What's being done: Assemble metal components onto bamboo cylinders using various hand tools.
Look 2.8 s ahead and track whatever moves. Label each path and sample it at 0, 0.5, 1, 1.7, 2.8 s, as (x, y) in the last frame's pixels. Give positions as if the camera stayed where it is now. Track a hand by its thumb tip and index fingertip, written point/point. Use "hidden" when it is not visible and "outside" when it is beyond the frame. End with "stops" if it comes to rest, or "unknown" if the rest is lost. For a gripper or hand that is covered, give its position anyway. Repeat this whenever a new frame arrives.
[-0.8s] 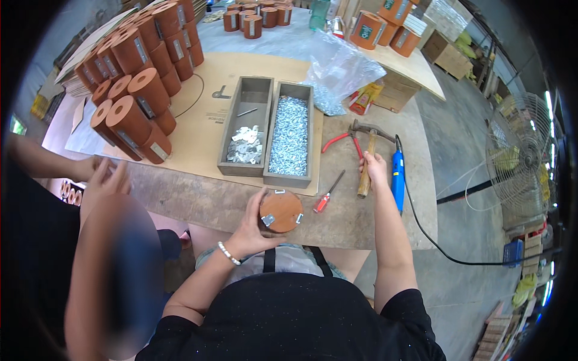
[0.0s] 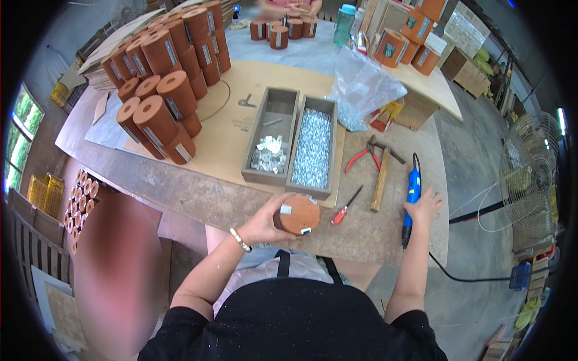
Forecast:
blue electric screwdriver: (413, 197) (413, 197) (468, 220) (451, 227) (439, 234)
small silver screw: hidden hidden hidden (345, 202) (329, 224)
left hand: (294, 239)/(297, 195) (285, 201)/(291, 169) (304, 161)/(307, 159) (346, 207)/(350, 194) (326, 226)/(328, 211)
right hand: (410, 206)/(430, 194) (406, 208)/(418, 203) (455, 223)/(466, 194) (465, 233)/(476, 197) (437, 247)/(464, 190)

